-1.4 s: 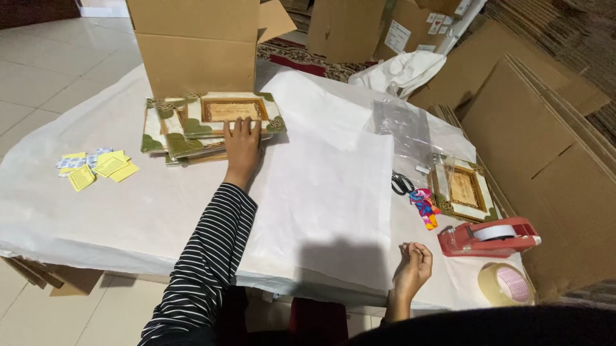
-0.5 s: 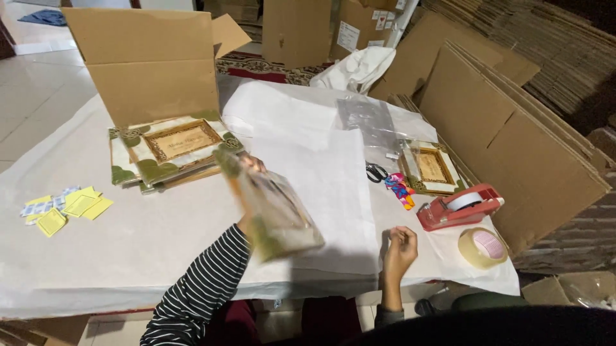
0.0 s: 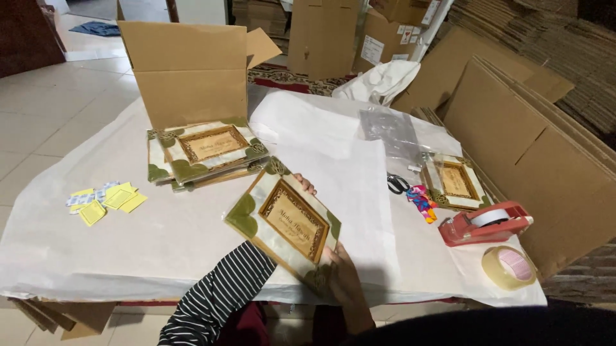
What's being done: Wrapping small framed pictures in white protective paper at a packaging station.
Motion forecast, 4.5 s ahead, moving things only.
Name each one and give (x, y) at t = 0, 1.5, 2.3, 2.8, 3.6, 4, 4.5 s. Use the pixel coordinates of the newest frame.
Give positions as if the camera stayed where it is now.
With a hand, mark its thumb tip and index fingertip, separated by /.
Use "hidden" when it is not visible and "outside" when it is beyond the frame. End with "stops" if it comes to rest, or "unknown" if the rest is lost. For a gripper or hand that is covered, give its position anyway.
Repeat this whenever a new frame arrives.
green and white picture frame: (287, 222) (330, 200) (332, 194) stops
left hand: (298, 169)/(295, 156) (305, 188)/(294, 182) (309, 188)/(295, 172) (317, 199)/(302, 180) stops
right hand: (324, 247)/(328, 232) (362, 196)/(367, 195) (370, 193)/(377, 186) (380, 215)/(390, 212) (357, 197)/(358, 182) (346, 176)/(357, 165) (343, 157)/(357, 151)

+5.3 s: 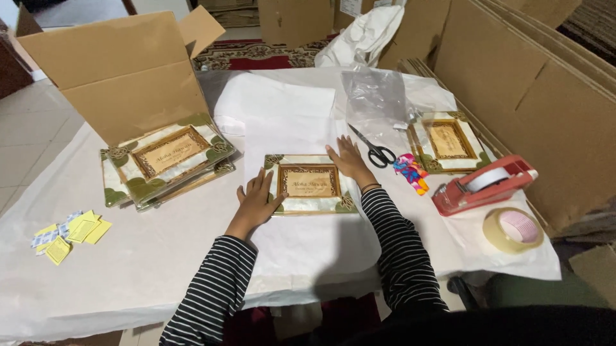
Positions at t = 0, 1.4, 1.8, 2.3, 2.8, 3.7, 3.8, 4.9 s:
left hand: (289, 192)/(272, 173) (288, 194)/(273, 172) (287, 194)/(273, 172) (288, 193)/(272, 173) (286, 187)/(266, 170) (260, 201)/(263, 173) (261, 201)/(262, 173) (277, 173)/(270, 153)
right hand: (324, 144)/(337, 139) (346, 262)/(358, 229) (338, 299)/(356, 260) (344, 178)/(350, 163) (336, 174)/(337, 165) (338, 180)/(337, 165) stops

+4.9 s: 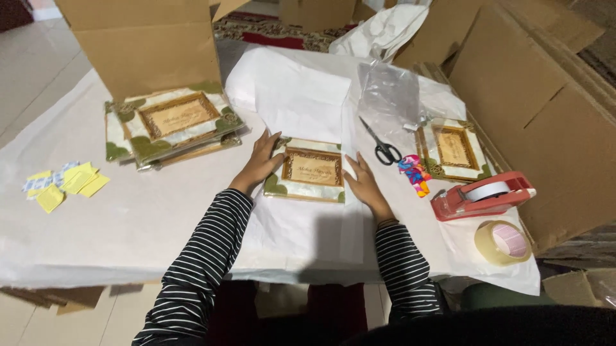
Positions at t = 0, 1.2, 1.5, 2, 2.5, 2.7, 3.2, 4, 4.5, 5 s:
left hand: (285, 155)/(280, 134) (308, 124)/(287, 109) (309, 122)/(290, 105) (300, 112)/(285, 97) (284, 175)/(268, 148) (271, 194)/(277, 167) (264, 229)/(265, 189) (280, 204)/(283, 172) (268, 166)/(266, 162) (279, 170)/(280, 165)

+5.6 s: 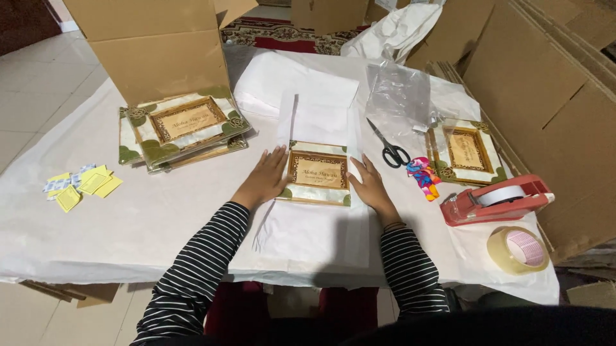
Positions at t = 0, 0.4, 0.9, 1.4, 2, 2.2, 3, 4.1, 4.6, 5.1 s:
white wrapping paper sheet: (316, 179) (318, 179) (317, 180) (318, 181) (318, 178) (318, 177) (318, 177) (319, 177) (318, 174) (318, 162)
left hand: (288, 179)/(289, 156) (311, 190)/(294, 164) (315, 201)/(293, 175) (293, 200)/(288, 174) (266, 196)/(276, 194) (263, 198)/(278, 192) (282, 177)/(285, 162) (271, 194)/(281, 188) (265, 207)/(276, 203) (276, 204)/(278, 201)
right hand: (347, 172)/(351, 158) (348, 174)/(352, 158) (348, 174)/(352, 159) (349, 175)/(352, 160) (356, 179)/(355, 178) (366, 194)/(359, 181) (373, 207)/(359, 193) (363, 226)/(363, 205) (366, 224)/(353, 211) (364, 221)/(355, 207)

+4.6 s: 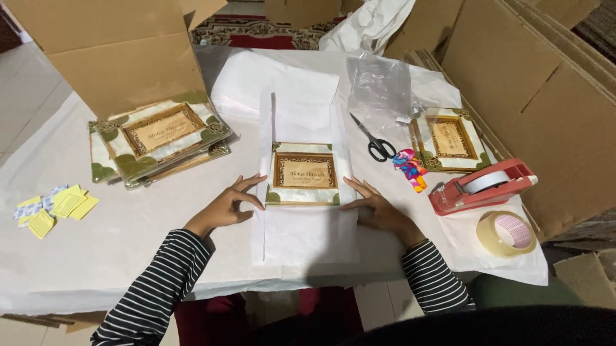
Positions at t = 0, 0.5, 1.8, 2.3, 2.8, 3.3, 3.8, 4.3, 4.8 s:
white wrapping paper sheet: (304, 177) (303, 164) (304, 176) stops
left hand: (252, 215)/(263, 210) (263, 211)/(265, 208) (263, 218)/(266, 208) (263, 219)/(267, 208) (263, 219)/(267, 208) (263, 219)/(269, 206) (265, 220)/(269, 195) (264, 218)/(261, 205) (266, 220)/(259, 199)
right hand: (356, 223)/(342, 211) (354, 220)/(344, 207) (347, 220)/(353, 208) (349, 223)/(350, 211) (342, 215)/(345, 203) (346, 211)/(344, 200) (347, 211)/(345, 200) (355, 220)/(350, 207) (355, 222)/(349, 210)

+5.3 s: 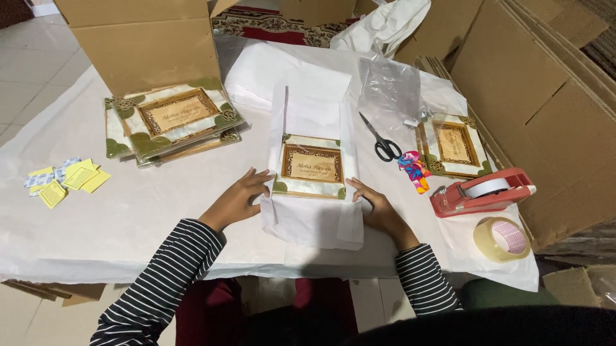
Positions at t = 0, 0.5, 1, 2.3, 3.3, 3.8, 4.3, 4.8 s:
left hand: (270, 209)/(267, 198) (270, 202)/(267, 201) (271, 187)/(275, 182) (270, 212)/(282, 192) (269, 211)/(278, 181) (265, 210)/(266, 205) stops
right hand: (358, 218)/(355, 205) (362, 216)/(351, 207) (354, 192)/(348, 184) (361, 219)/(349, 199) (354, 220)/(351, 200) (351, 219)/(349, 213) (350, 216)/(352, 204) (347, 218)/(348, 198)

